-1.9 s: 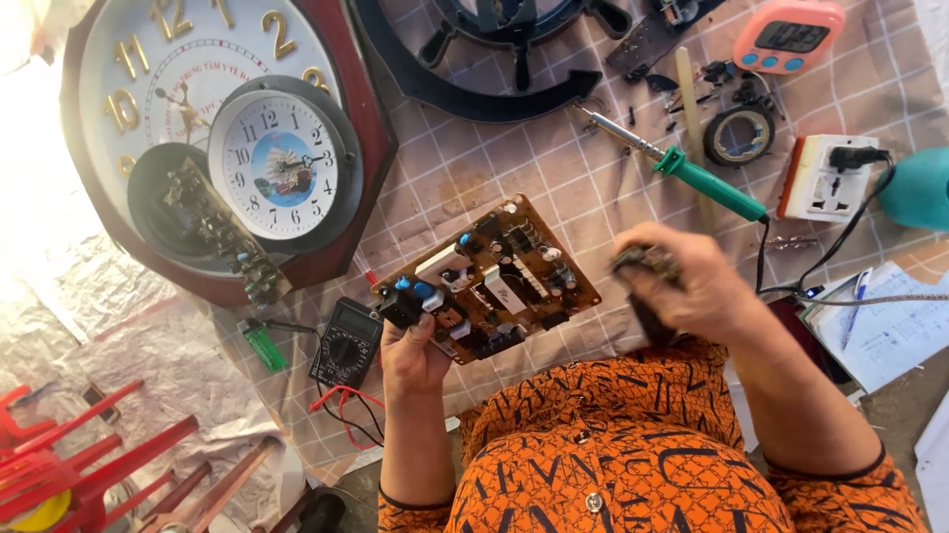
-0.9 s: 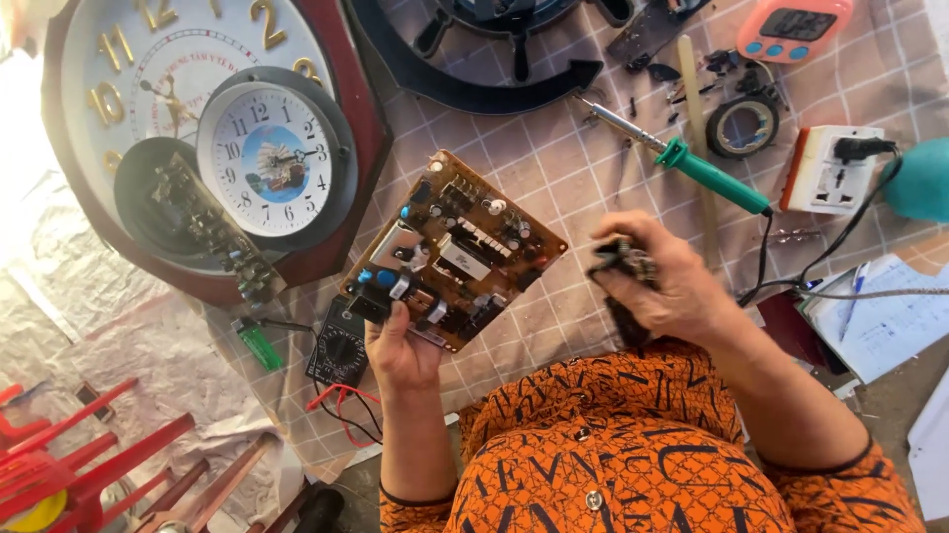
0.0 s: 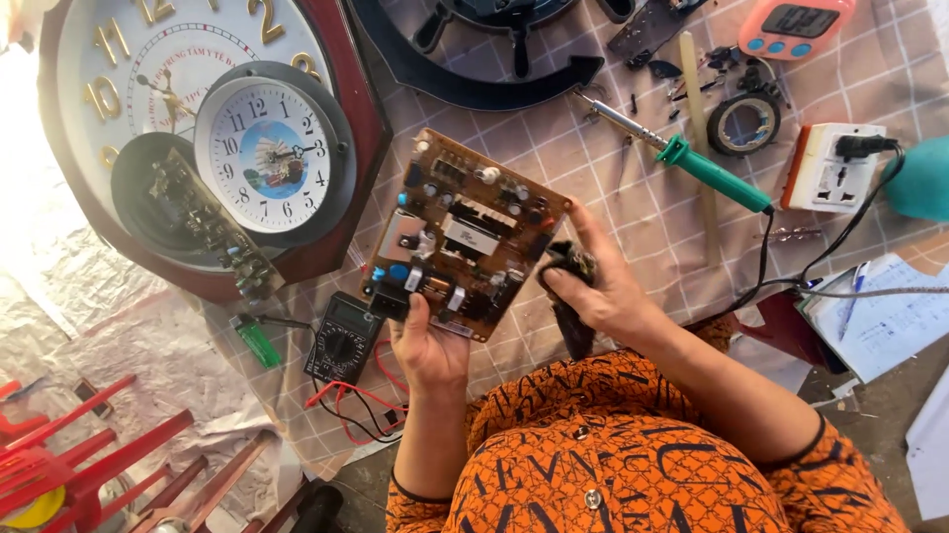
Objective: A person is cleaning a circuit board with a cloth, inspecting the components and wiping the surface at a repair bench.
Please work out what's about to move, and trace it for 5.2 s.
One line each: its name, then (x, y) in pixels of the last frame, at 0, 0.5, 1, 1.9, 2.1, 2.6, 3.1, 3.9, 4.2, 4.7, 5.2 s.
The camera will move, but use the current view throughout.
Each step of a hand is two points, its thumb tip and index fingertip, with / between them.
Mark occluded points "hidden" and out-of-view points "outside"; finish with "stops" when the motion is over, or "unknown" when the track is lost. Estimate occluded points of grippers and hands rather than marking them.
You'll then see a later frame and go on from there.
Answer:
brown power supply circuit board: (466, 234) (476, 236) (484, 235) (474, 231) (466, 224) (475, 219) (473, 218) (463, 215) (466, 217) (455, 215) (450, 210)
dark cleaning cloth: (571, 293) (554, 292) (563, 293) (545, 309) (520, 347) (545, 322) (533, 273) (517, 302) (520, 314) (514, 280) (528, 323)
left hand: (413, 298)/(392, 272) (430, 303)/(403, 281) (437, 288)/(410, 265) (430, 285)/(414, 263) (425, 282)/(410, 259) (427, 278)/(412, 255) (434, 283)/(409, 264) (434, 291)/(407, 278) (428, 277)/(402, 263) (434, 280)/(413, 268) (420, 279)/(408, 272)
right hand: (547, 278)/(554, 208) (533, 262)/(530, 239) (530, 269)/(529, 239) (523, 294)/(522, 256) (503, 324)/(492, 298) (519, 295)/(514, 277) (529, 276)/(522, 251) (516, 305)/(495, 297) (518, 315)/(486, 313) (505, 285)/(488, 273) (521, 309)/(501, 287)

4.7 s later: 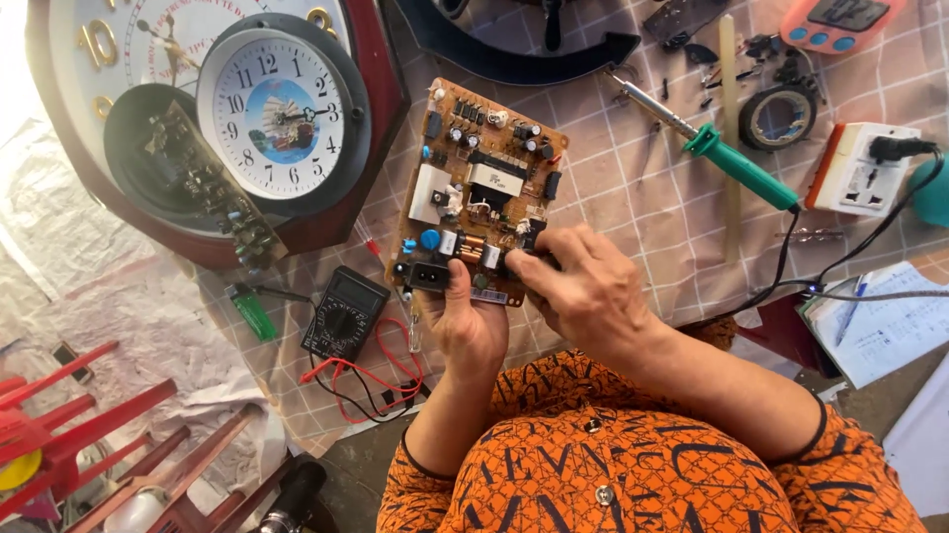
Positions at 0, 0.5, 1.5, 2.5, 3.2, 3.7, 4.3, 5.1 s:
brown power supply circuit board: (477, 194) (473, 189) (467, 187) (462, 186) (472, 212) (476, 211) (481, 213) (529, 230)
dark cleaning cloth: (537, 266) (553, 311) (525, 283) (530, 302) (518, 323) (494, 322) (570, 308) (568, 360)
left hand: (451, 261)/(430, 248) (436, 259)/(424, 252) (438, 250)/(422, 243) (416, 243)/(399, 227) (392, 268)/(403, 223) (392, 278)/(419, 231) (378, 259)/(406, 213) (466, 213)/(471, 201)
right hand: (527, 271)/(509, 257) (546, 297)/(527, 272) (521, 255)/(508, 238) (523, 301)/(503, 285) (515, 317)/(491, 301) (498, 302)/(463, 291) (581, 286)/(554, 276) (582, 348)/(541, 332)

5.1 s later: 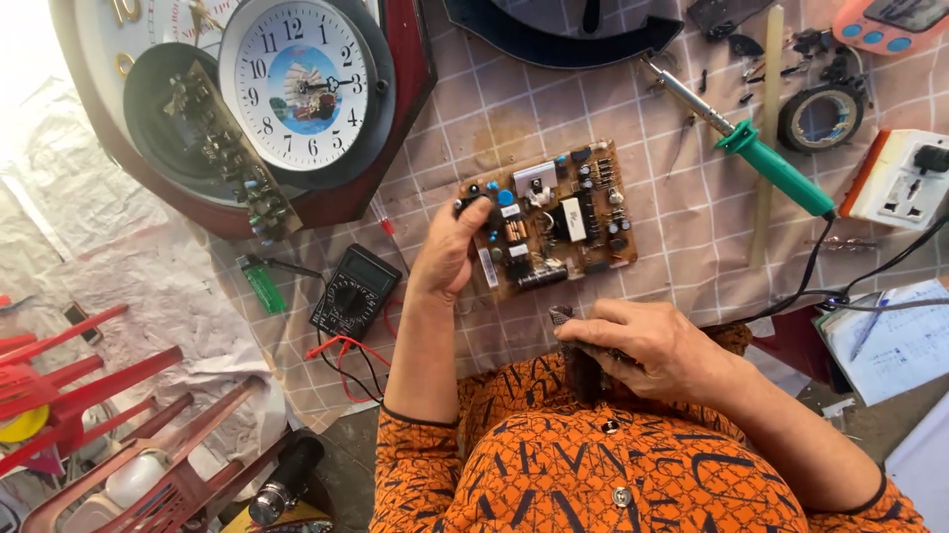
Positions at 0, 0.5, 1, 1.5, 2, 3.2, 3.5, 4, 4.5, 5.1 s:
brown power supply circuit board: (549, 221) (547, 215) (547, 215) (547, 215) (547, 215) (558, 233) (561, 241) (561, 251) (565, 253) (553, 236)
dark cleaning cloth: (581, 355) (471, 307) (514, 323) (520, 316) (489, 322) (628, 190) (501, 244) (502, 252) (552, 216) (527, 275)
left hand: (486, 199)/(492, 187) (444, 316)/(474, 231) (543, 342)/(542, 352) (535, 320)/(565, 321) (529, 317)/(530, 317) (504, 255)/(496, 216) (508, 266)/(505, 229) (511, 276)/(514, 231) (521, 283)/(517, 221) (504, 276)/(488, 221)
right hand: (596, 344)/(556, 325) (496, 321)/(460, 292) (536, 310)/(506, 316) (538, 319)/(517, 300) (520, 329)/(500, 316) (668, 190)/(655, 174) (500, 253)/(489, 223) (502, 264)/(498, 229) (562, 230)/(552, 222) (540, 293)/(513, 261)

